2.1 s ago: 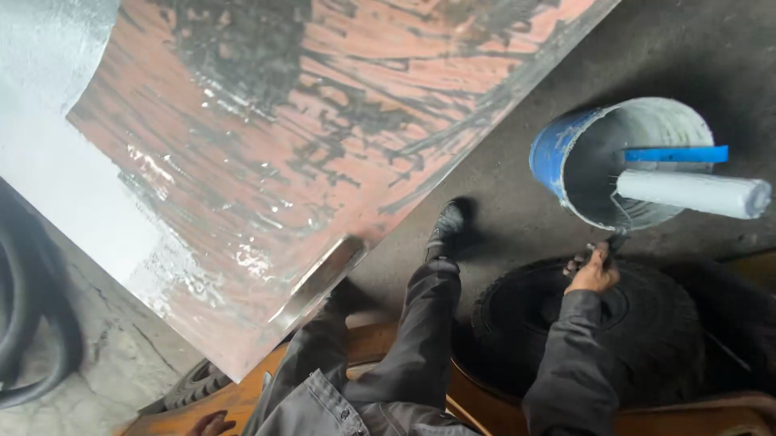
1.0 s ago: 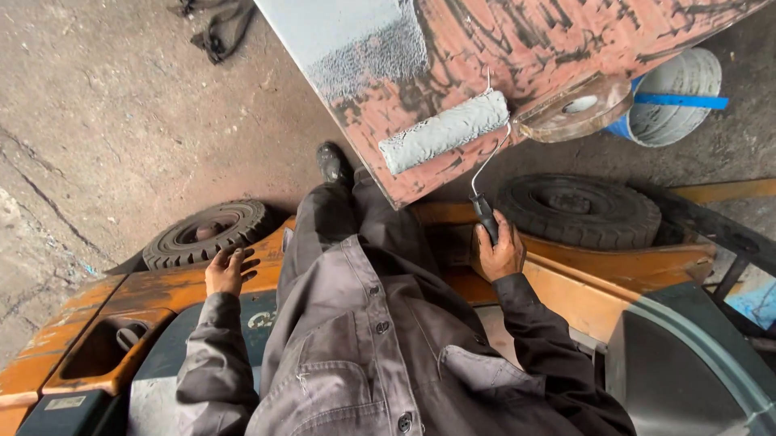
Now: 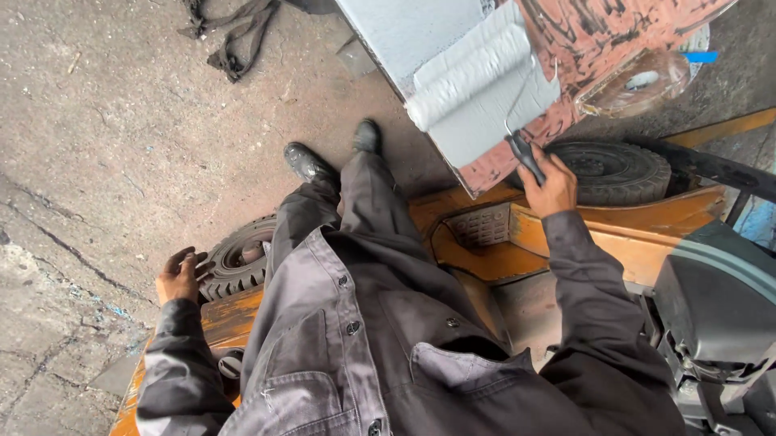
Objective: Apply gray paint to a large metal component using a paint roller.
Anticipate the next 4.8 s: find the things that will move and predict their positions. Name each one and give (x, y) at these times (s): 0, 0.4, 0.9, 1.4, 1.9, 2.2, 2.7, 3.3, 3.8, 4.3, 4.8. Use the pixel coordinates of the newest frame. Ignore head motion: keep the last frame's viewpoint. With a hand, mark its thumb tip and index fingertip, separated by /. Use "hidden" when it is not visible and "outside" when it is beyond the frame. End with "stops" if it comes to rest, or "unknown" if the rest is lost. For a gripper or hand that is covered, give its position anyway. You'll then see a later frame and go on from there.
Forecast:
paint roller with black handle: (473, 81) (470, 15) (445, 22) outside (443, 22) outside outside outside outside outside outside
left hand: (192, 255)/(195, 247) (150, 235)/(151, 225) (186, 247)/(188, 239) (115, 228)/(122, 223) (22, 191)/(35, 185) (64, 194)/(74, 188) (59, 202)/(68, 195) outside outside outside outside
right hand: (524, 167)/(535, 142) (478, 60)/(492, 24) (502, 120)/(514, 92) outside (496, 107)/(511, 77) outside outside outside outside outside outside

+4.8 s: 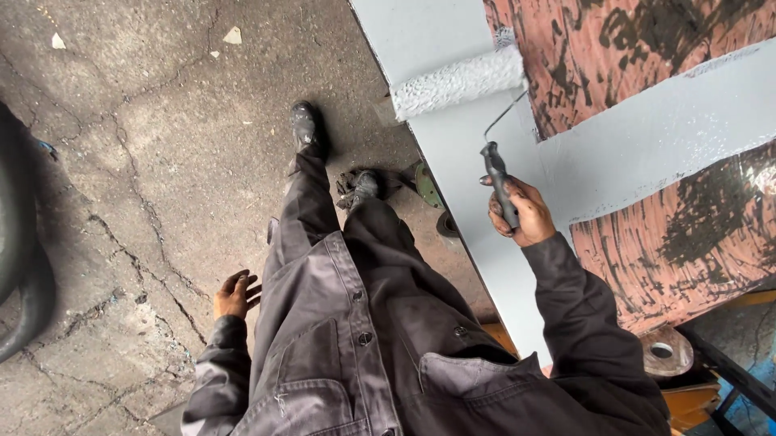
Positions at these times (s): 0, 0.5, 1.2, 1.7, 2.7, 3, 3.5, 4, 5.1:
paint roller with black handle: (461, 84) (462, 28) (432, 1) outside outside outside outside outside (419, 26)
left hand: (244, 275)/(248, 268) (172, 211)/(179, 204) (212, 261)/(218, 255) (155, 200)/(162, 194) (135, 175)/(144, 170) (163, 210)/(171, 205) (146, 180)/(156, 175) (170, 197)/(178, 193) (140, 172)/(149, 168)
right hand: (508, 187)/(489, 182) (481, 164)/(500, 152) (448, 122)/(463, 106) outside outside (445, 68)/(463, 46) outside (417, 11)/outside (453, 133)/(470, 116)

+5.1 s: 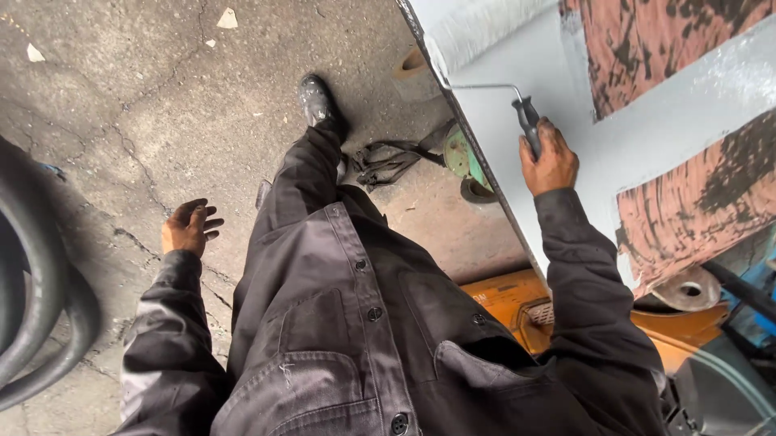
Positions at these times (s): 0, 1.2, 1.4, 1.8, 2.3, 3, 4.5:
paint roller with black handle: (485, 29) outside outside outside outside outside (474, 103)
left hand: (201, 210)/(206, 203) (148, 178)/(156, 171) (173, 194)/(181, 187) (236, 241)/(241, 235) (238, 243)/(243, 237) (214, 211)/(220, 206) (288, 287)/(290, 280)
right hand: (524, 141)/(543, 123) outside (496, 90)/(518, 73) (435, 120)/(430, 110) (363, 44)/(365, 46) (402, 55)/(394, 47) (464, 210)/(463, 209)

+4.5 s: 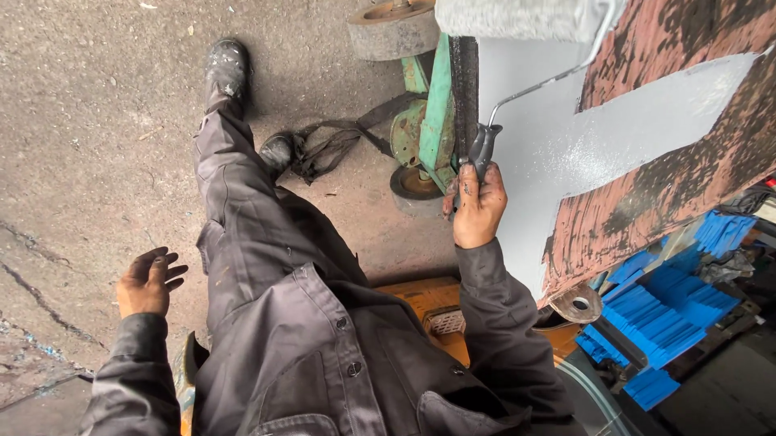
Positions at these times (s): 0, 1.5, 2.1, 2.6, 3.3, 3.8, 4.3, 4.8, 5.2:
paint roller with black handle: (527, 19) (509, 399) (511, 393) (550, 318) (512, 349) (505, 349) (501, 340) (509, 352) (501, 337)
left hand: (158, 260)/(163, 250) (67, 304)/(72, 295) (195, 259)/(195, 240) (362, 301)/(356, 282) (368, 296)/(359, 282) (393, 282)/(385, 265) (511, 354)/(523, 339) (512, 349)/(520, 339) (517, 337)/(521, 326)
right hand: (470, 171)/(464, 171) outside (452, 410)/(456, 408) (521, 351)/(532, 347) (477, 383)/(482, 378) (475, 364)/(470, 358) (489, 327)/(482, 317) (369, 387)/(367, 377) (334, 385)/(330, 377)

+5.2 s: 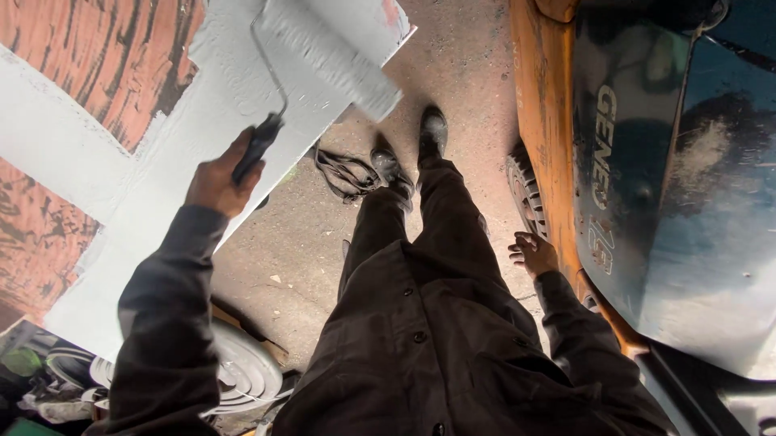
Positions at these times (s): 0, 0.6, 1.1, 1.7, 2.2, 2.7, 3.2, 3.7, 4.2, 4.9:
paint roller with black handle: (327, 58) (351, 59) (400, 46) (332, 98) (371, 82) (323, 126) (382, 51) (323, 38) outside outside
left hand: (252, 162)/(245, 132) (279, 166)/(268, 127) (300, 134)/(294, 94) (263, 199)/(254, 173) (323, 200)/(313, 194) (296, 233)/(283, 226) (359, 192)/(348, 189) (376, 153)/(374, 159) (332, 20)/(334, 40) (355, 53)/(358, 69)
right hand: (519, 237)/(515, 233) (485, 262)/(484, 258) (478, 272)/(476, 267) (470, 263)/(468, 257) (457, 287)/(455, 281) (452, 286)/(450, 279) (479, 286)/(477, 279) (434, 204)/(432, 182) (500, 86)/(487, 76) (552, 45)/(538, 41)

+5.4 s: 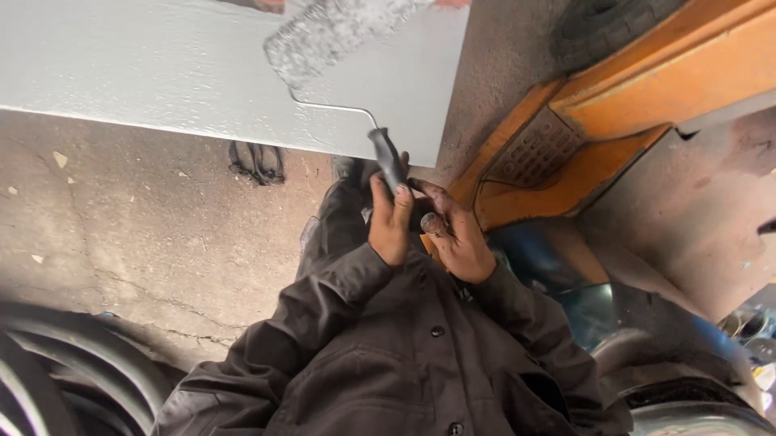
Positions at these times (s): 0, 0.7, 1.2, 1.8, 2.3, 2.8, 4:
paint roller with black handle: (339, 33) (268, 83) (352, 89) (407, 102) (421, 112) (399, 98) (164, 92)
left hand: (403, 188)/(402, 170) (283, 264)/(290, 252) (367, 288)/(369, 279) (339, 280)/(343, 270) (340, 291)/(343, 282) (334, 285)/(338, 275) (344, 307)/(346, 299)
right hand: (431, 211)/(421, 181) (375, 133)/(371, 110) (441, 139)/(443, 120) (497, 152)/(504, 136) (505, 166)/(512, 147) (493, 150)/(499, 130) (223, 89)/(239, 80)

